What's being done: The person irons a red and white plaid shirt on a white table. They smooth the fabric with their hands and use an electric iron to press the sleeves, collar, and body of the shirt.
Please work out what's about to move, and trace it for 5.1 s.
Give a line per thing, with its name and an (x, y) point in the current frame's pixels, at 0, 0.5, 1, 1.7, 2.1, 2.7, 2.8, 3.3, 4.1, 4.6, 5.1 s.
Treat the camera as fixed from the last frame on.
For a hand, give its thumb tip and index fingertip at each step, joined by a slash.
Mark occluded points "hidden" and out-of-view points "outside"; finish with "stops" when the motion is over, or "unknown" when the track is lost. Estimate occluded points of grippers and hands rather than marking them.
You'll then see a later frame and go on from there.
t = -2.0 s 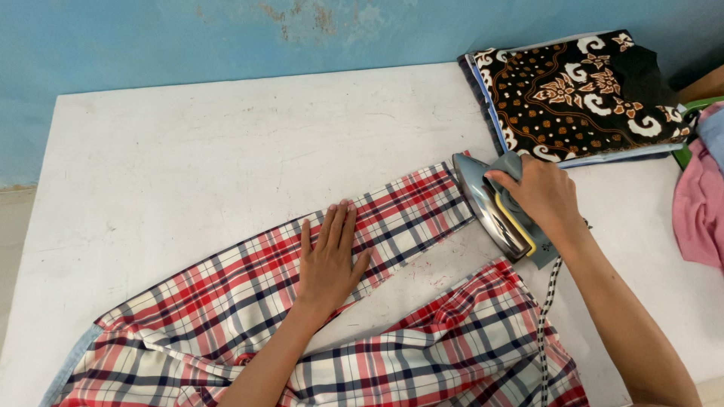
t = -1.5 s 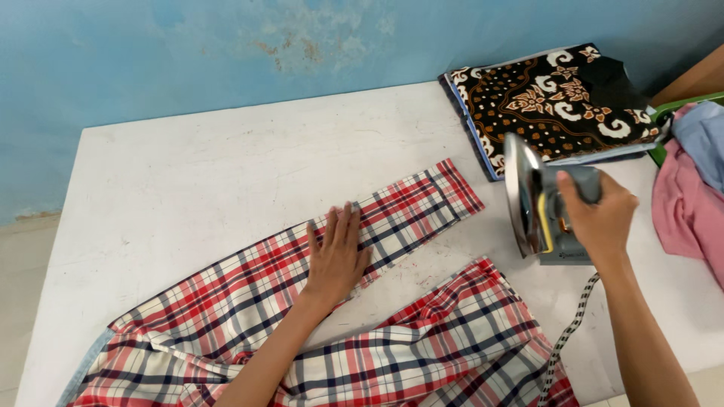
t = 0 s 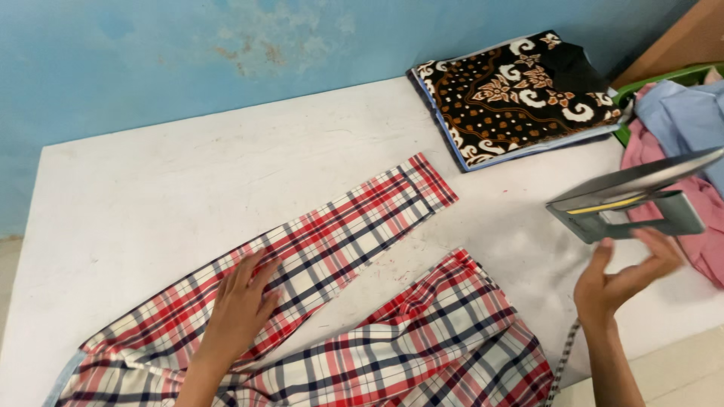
gray electric iron: (626, 203) (626, 203) (626, 203) (626, 203) (626, 203) (626, 203) (626, 203) (626, 203) (626, 203) (626, 203) (596, 197)
red and white plaid shirt: (334, 345) (312, 359) (300, 294) (351, 302) (336, 311) (331, 286) (331, 289) (326, 295) (318, 281) stops
left hand: (280, 292)/(274, 258) (231, 270)/(219, 271) (211, 207)/(203, 188) (302, 262)/(291, 230) (225, 271)/(209, 237) (188, 246)/(178, 219) (203, 246)/(188, 222) (253, 244)/(243, 219) (270, 228)/(263, 197) (373, 238)/(371, 209) (480, 233)/(484, 203)
right hand: (605, 240)/(627, 232) (433, 291)/(439, 285) (398, 208)/(398, 177) (443, 283)/(439, 229) (244, 261)/(221, 230) (244, 220)/(229, 183) (234, 231)/(215, 197) (354, 259)/(343, 219) (377, 216)/(366, 189) (455, 218)/(464, 191) (618, 210)/(629, 202)

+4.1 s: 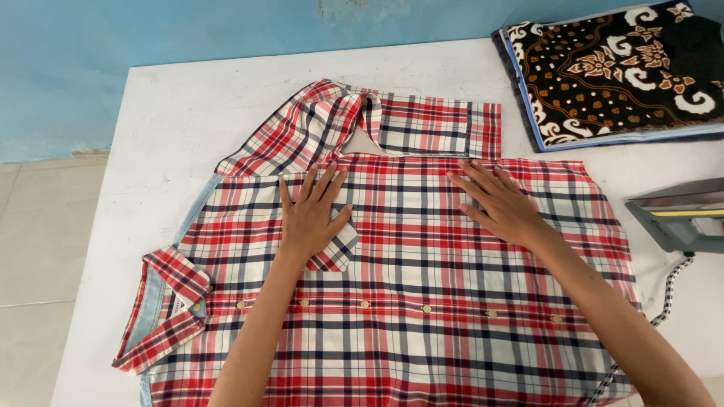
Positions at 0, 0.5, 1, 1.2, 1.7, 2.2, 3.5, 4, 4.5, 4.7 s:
gray electric iron: (684, 217) (684, 217) outside outside (524, 169) (296, 217) (258, 212) (254, 226) (246, 235) (248, 245)
left hand: (347, 207)/(343, 172) (457, 235)/(461, 204) (578, 248)/(592, 216) (563, 240)/(575, 209) (313, 180)/(317, 161) (204, 200)/(191, 189) (187, 197)/(167, 172) stops
right hand: (461, 210)/(452, 177) (555, 228)/(569, 199) outside outside (535, 143)/(562, 134) (273, 213)/(290, 181) (238, 205)/(253, 172) (244, 229)/(251, 200) (233, 243)/(244, 211) (229, 255)/(238, 221)

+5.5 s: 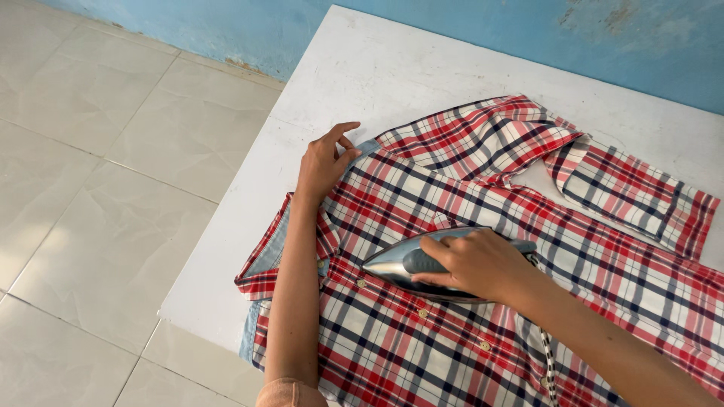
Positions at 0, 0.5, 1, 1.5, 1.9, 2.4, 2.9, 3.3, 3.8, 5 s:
gray electric iron: (436, 262) (461, 264) (488, 278) (508, 253) (525, 238) (558, 246) (556, 243) (569, 253) (571, 278) (588, 322)
left hand: (359, 153)/(358, 126) (406, 171)/(408, 168) (410, 172)/(413, 170) (412, 175)/(414, 170) (414, 178)/(422, 169) (421, 179)/(434, 172) (449, 207)/(462, 185) (452, 210)/(461, 185) (451, 212)/(463, 187) (481, 255)/(501, 245)
right hand: (417, 277)/(428, 245) (443, 266)/(454, 227) (476, 274)/(490, 235) (497, 237)/(525, 219) (510, 216)/(540, 198) (546, 228)/(570, 205) (544, 224)/(568, 204) (559, 235)/(584, 211) (562, 270)/(588, 241) (575, 326)/(595, 290)

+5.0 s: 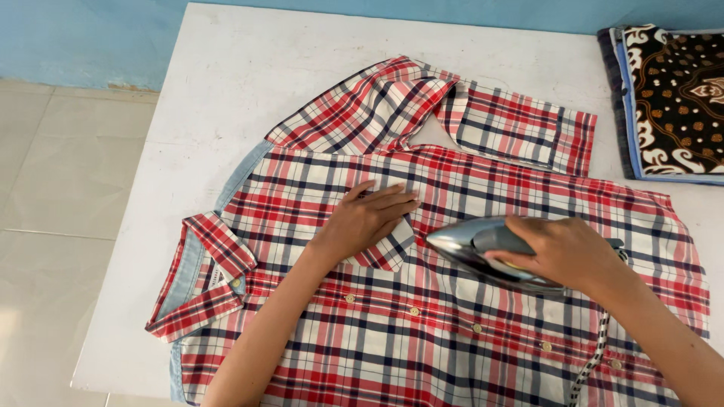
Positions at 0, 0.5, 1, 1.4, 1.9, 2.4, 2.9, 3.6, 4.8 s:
gray electric iron: (503, 253) (487, 270) (487, 268) (505, 277) (525, 286) (543, 290) (521, 269) (509, 232) (580, 240)
left hand: (400, 223)/(415, 207) (405, 237)/(414, 205) (406, 243)/(414, 204) (405, 241)/(413, 204) (403, 237)/(412, 202) (387, 221)/(405, 197) (406, 193)/(422, 174) (396, 184)/(409, 164) (435, 204)/(444, 183)
right hand: (493, 262)/(503, 222) (477, 289)/(481, 252) (478, 288)/(485, 251) (498, 296)/(501, 256) (513, 293)/(523, 253) (527, 289)/(542, 254) (506, 257)/(525, 230) (485, 211)/(510, 185) (559, 221)/(585, 205)

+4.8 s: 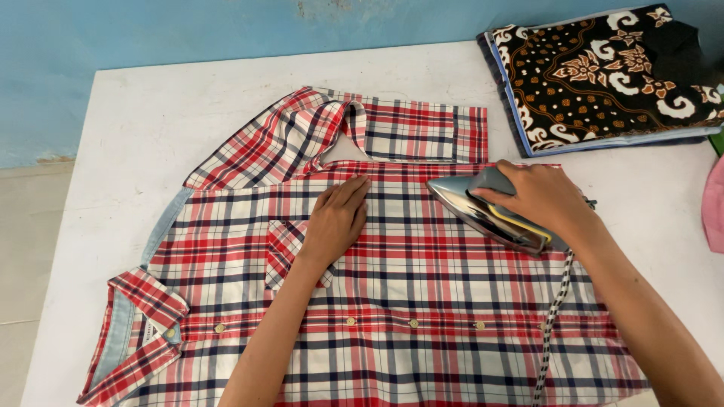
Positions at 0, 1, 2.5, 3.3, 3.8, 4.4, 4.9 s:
gray electric iron: (498, 208) (458, 274) (516, 213) (592, 233) (605, 232) (553, 233) (606, 237)
left hand: (363, 205)/(367, 184) (362, 204)/(366, 183) (397, 203)/(405, 180) (459, 208)/(465, 179) (461, 208)/(467, 180) (445, 199)/(457, 175) (446, 197)/(457, 173)
right hand: (475, 195)/(497, 175) (445, 302)/(450, 263) (497, 192)/(529, 172) (579, 200)/(624, 204) (589, 197)/(632, 204) (535, 207)/(569, 199) (588, 201)/(632, 209)

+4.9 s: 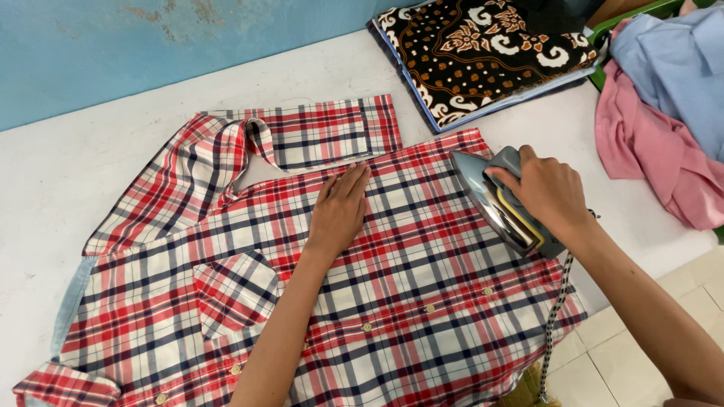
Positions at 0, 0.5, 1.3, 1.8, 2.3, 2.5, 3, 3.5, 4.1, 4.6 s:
gray electric iron: (507, 201) (455, 241) (570, 180) (639, 182) (621, 188) (621, 188) hidden hidden hidden hidden
red and white plaid shirt: (311, 296) (311, 296) (311, 296) (311, 296) (311, 296) (311, 296) (296, 256) (292, 232) (287, 253) (287, 253)
left hand: (362, 195)/(367, 169) (361, 196)/(365, 169) (370, 194)/(376, 171) (503, 208)/(522, 181) (316, 214)/(323, 193) (225, 253)/(203, 221) (171, 271)/(141, 242) (132, 210)/(102, 178) (179, 350)/(137, 328) outside
right hand: (488, 170)/(525, 168) (437, 240)/(451, 208) (571, 153)/(601, 156) (692, 202)/(661, 195) (641, 225)/(640, 217) (446, 225)/(446, 188) (352, 195)/(340, 156) (328, 133)/(318, 96) (317, 303)/(293, 261) (329, 304)/(310, 263)

